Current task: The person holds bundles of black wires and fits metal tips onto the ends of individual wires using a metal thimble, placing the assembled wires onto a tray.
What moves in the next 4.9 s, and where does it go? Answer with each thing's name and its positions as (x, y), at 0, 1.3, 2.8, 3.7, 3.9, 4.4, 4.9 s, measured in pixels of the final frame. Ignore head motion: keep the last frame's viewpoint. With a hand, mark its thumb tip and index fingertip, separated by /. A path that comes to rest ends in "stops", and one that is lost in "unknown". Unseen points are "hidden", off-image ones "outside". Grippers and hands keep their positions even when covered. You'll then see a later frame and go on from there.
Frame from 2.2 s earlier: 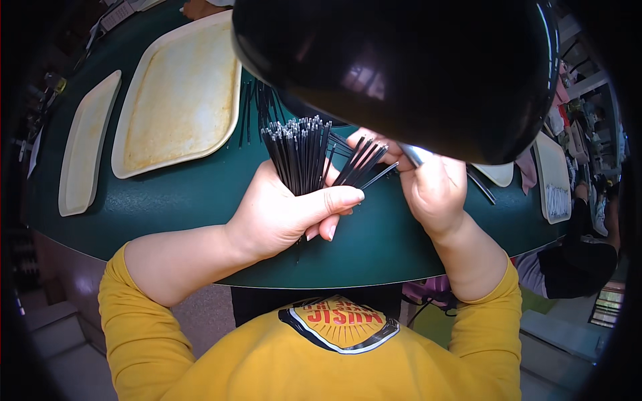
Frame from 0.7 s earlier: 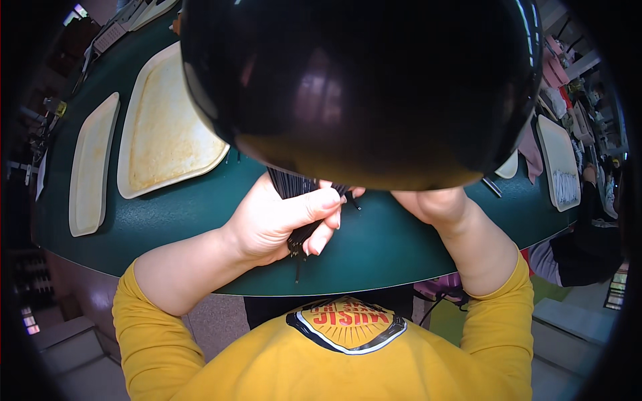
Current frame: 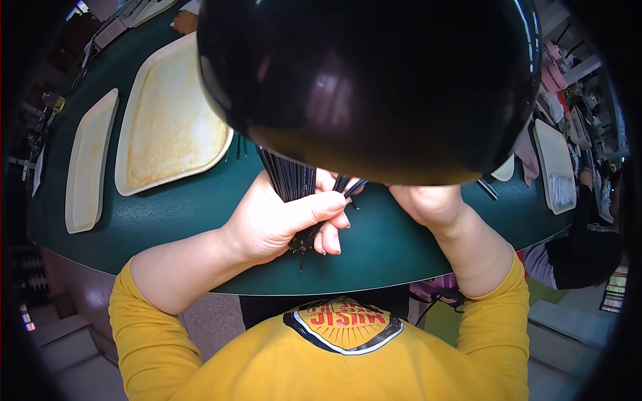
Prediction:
left hand: (338, 197)/(334, 198) (335, 201)/(336, 203) (341, 199)/(354, 207) (340, 197)/(333, 200) (344, 197)/(336, 203) (338, 193)/(330, 219) (328, 184)/(328, 204)
right hand: (408, 149)/(374, 143) (385, 159)/(345, 159) (355, 184)/(355, 171) (388, 175)/(358, 144) (378, 179)/(358, 141) (382, 171)/(362, 137) (385, 152)/(354, 146)

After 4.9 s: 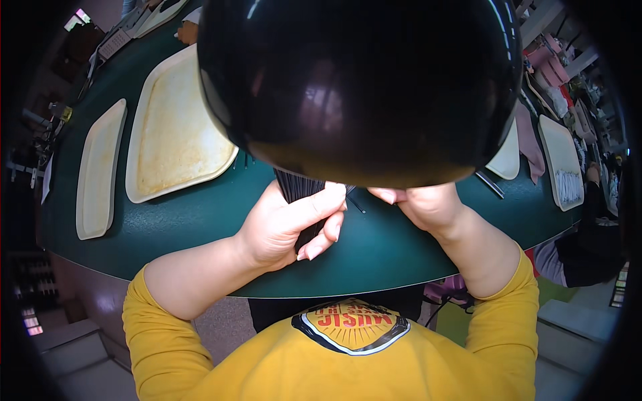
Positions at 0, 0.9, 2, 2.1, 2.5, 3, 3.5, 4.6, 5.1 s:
large bundle of black metal-tipped wires: (303, 192) (300, 192) (302, 193) (302, 192) (306, 189) (308, 190) (318, 200) (318, 194) (314, 196)
left hand: (336, 186)/(337, 206) (341, 196)/(335, 198) (345, 195)/(343, 208) (345, 195)/(344, 207) (347, 201)/(346, 210) (349, 200)/(349, 207) (357, 210)/(373, 217) (354, 207)/(348, 226) (347, 204)/(352, 216)
right hand: (391, 153)/(360, 149) (403, 154)/(386, 146) (405, 155)/(389, 154) (402, 157)/(380, 154) (388, 162)/(371, 161) (398, 159)/(377, 159) (368, 178)/(359, 177) (392, 169)/(375, 152) (360, 199)/(356, 182)

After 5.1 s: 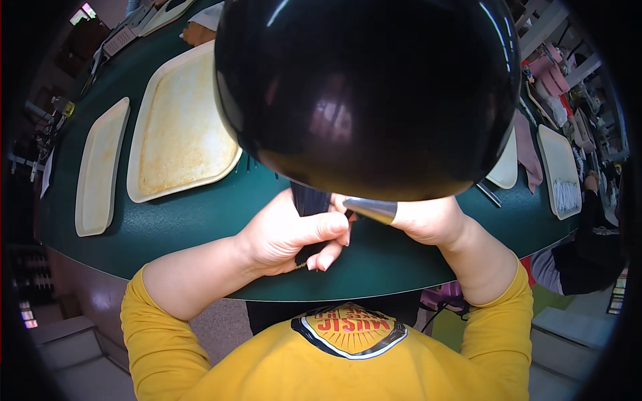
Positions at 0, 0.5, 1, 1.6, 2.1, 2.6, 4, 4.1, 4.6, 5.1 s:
large bundle of black metal-tipped wires: (311, 203) (298, 202) (300, 199) (294, 197) (302, 199) (299, 199) (301, 193) (303, 195) (291, 184) (286, 184)
left hand: (343, 211)/(348, 223) (345, 212)/(341, 225) (341, 204)/(337, 216) (333, 197)/(333, 200) (339, 208)/(341, 208) (340, 209)/(343, 211) (345, 204)/(343, 218) (346, 204)/(341, 220) (338, 198)/(333, 205) (335, 192)/(324, 199)
right hand: (356, 206)/(353, 190) (385, 170)/(372, 172) (387, 183)/(368, 160) (390, 173)/(371, 146) (360, 194)/(349, 176) (401, 158)/(370, 147) (390, 171)/(376, 137) (381, 181)/(369, 141) (389, 175)/(370, 143) (389, 176)/(373, 143)

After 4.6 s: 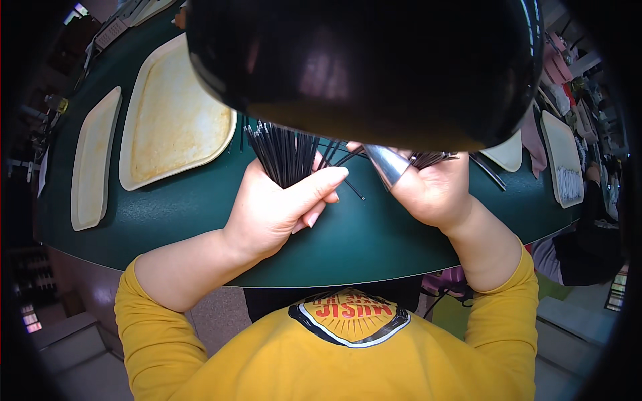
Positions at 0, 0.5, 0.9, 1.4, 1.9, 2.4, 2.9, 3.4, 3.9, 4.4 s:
large bundle of black metal-tipped wires: (287, 162) (281, 162) (282, 161) (312, 175) (300, 173) (303, 175) (306, 171) (302, 172) stops
small bundle of black wires: (427, 158) (425, 156) (436, 156) (403, 161) (408, 167) (405, 162) (404, 160) (414, 167) (425, 166) (435, 166)
left hand: (338, 176)/(332, 184) (334, 170)/(322, 178) (336, 170)/(324, 186) (343, 189)/(345, 200) (340, 180)/(341, 194) (341, 179)/(353, 185) (349, 182)/(349, 204) (345, 184)/(341, 202) (348, 181)/(350, 191) (349, 181)/(344, 194)
right hand: (391, 152)/(371, 117) (392, 153)/(374, 117) (394, 149)/(374, 114) (360, 186)/(345, 171) (401, 130)/(364, 125) (375, 153)/(343, 168) (357, 166)/(362, 170) (408, 128)/(380, 113) (390, 157)/(372, 131) (399, 154)/(386, 117)

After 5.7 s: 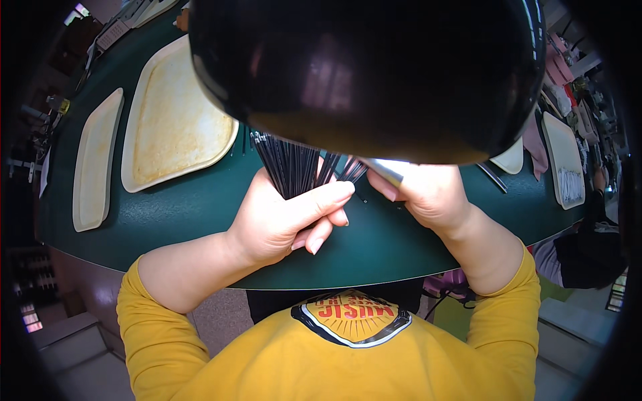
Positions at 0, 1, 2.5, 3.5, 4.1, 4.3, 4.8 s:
large bundle of black metal-tipped wires: (296, 175) (304, 178) (303, 204) (285, 178) (273, 175) (269, 174) (275, 176)
small bundle of black wires: hidden (408, 174) (386, 193) (365, 160) hidden hidden hidden
left hand: (342, 186)/(341, 198) (342, 186)/(342, 195) (349, 202)/(356, 204) (318, 189)/(337, 200) (318, 180)/(313, 202) (309, 183)/(303, 202) (311, 187)/(320, 193)
right hand: (389, 148)/(363, 132) (403, 137)/(372, 118) (398, 139)/(381, 156) (369, 133)/(360, 130) (356, 158)/(350, 138) (344, 158)/(339, 142) (334, 177)/(326, 146)

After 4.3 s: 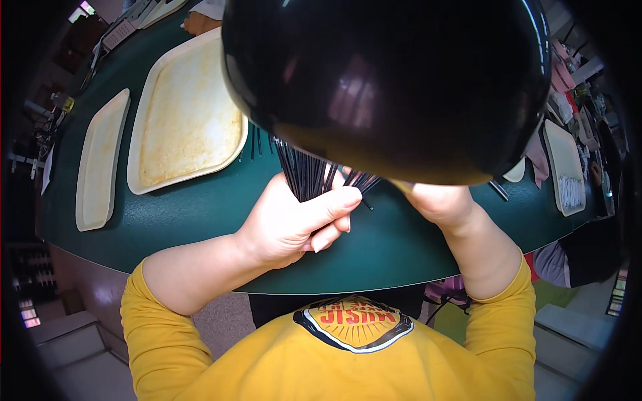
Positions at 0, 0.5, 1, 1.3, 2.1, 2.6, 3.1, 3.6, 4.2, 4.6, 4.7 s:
large bundle of black metal-tipped wires: (309, 181) (318, 184) (325, 183) (350, 185) (355, 182) (359, 181) (348, 181) (351, 176) (334, 171) stops
left hand: (353, 192)/(346, 211) (358, 196)/(365, 203) (371, 189)/(379, 198) (380, 192)/(390, 206) (397, 185)/(407, 197) (399, 181)/(406, 197) (391, 182)/(394, 198) (396, 188)/(390, 207) (379, 182)/(377, 189) (385, 181)/(376, 204) (385, 178)/(376, 200)
right hand: (390, 168)/(382, 151) (382, 187)/(372, 154) (438, 137)/(400, 141) (402, 197)/(388, 168) (430, 175)/(401, 149) (408, 169)/(399, 169) (447, 157)/(420, 146) (427, 157)/(412, 152) (430, 160)/(415, 129) (427, 168)/(418, 124) (424, 164)/(411, 125)

